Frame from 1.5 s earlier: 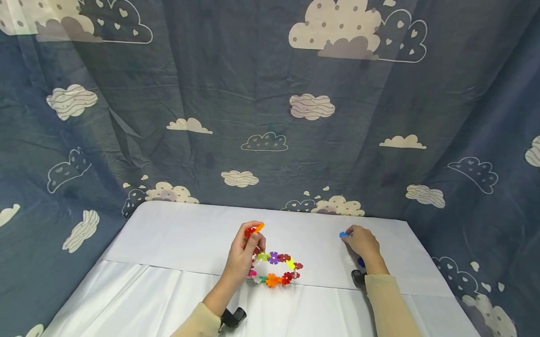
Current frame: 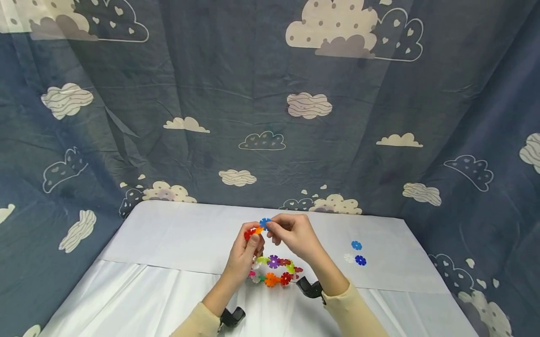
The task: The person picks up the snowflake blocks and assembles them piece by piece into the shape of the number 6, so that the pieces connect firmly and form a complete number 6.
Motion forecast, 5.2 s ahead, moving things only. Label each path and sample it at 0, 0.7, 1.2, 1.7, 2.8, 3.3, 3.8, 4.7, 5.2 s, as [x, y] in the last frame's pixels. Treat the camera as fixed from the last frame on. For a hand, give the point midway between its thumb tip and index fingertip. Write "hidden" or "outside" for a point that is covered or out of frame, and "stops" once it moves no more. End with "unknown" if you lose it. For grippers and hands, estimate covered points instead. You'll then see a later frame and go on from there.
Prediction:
multicolored snowflake block assembly: [268, 266] [267, 263] [267, 261] [266, 260] [267, 263] [267, 264] [267, 263] [268, 255] [270, 255]
white snowflake block: [348, 257] [348, 257] [348, 257] [347, 257] [275, 214] [274, 218] [271, 218] [269, 211] [269, 209]
left hand: [270, 230] [273, 222] [272, 224] [271, 222] [271, 224] [271, 225] [272, 226] [277, 213] [277, 212]
right hand: [274, 227] [273, 225] [348, 236] [354, 254] [285, 216] [282, 217] [280, 217] [287, 209] [360, 232]

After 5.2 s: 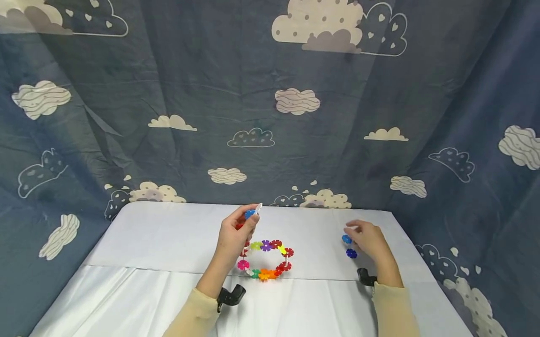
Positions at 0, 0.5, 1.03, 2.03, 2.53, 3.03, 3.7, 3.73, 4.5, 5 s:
white snowflake block: [258, 208] [257, 207] [257, 206] [280, 198] [262, 216] [262, 216] [260, 214] [260, 214] [256, 212] [255, 213]
dark blue snowflake block: [352, 253] [352, 255] [338, 231] [288, 199] hidden hidden [273, 214] [273, 214] [267, 211] [266, 210]
left hand: [267, 210] [266, 210] [262, 208] [257, 216] [259, 215] [265, 212] [269, 213] [269, 213] [266, 211] [264, 211]
right hand: [349, 226] [357, 248] [339, 231] [287, 200] [274, 216] [272, 214] [282, 212] [281, 212] [320, 205] [351, 233]

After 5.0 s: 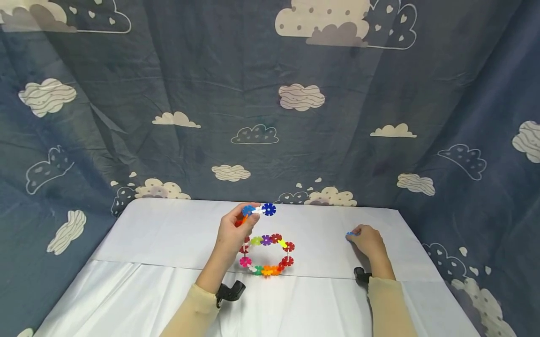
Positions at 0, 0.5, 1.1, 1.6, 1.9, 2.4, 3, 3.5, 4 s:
multicolored snowflake block assembly: [262, 246] [262, 247] [262, 246] [263, 246] [263, 246] [262, 243] [265, 246] [265, 255] [265, 258]
light blue snowflake block: [249, 211] [249, 210] [250, 211] [251, 212] [251, 211] [249, 206] [258, 202] [259, 220] [259, 225]
white snowflake block: [258, 211] [258, 210] [259, 210] [261, 213] [260, 212] [259, 206] [266, 201] [265, 222] [266, 224]
dark blue snowflake block: [268, 209] [269, 209] [270, 209] [272, 212] [271, 211] [269, 206] [273, 201] [272, 223] [273, 225]
light blue snowflake block: [350, 234] [297, 209] [284, 211] [282, 213] [282, 212] [279, 206] [281, 202] [279, 225] [280, 223]
left hand: [268, 208] [268, 208] [269, 209] [271, 210] [271, 210] [266, 205] [263, 204] [264, 218] [255, 233]
right hand: [356, 232] [308, 209] [293, 211] [293, 213] [292, 209] [288, 240] [292, 247] [290, 254] [293, 257]

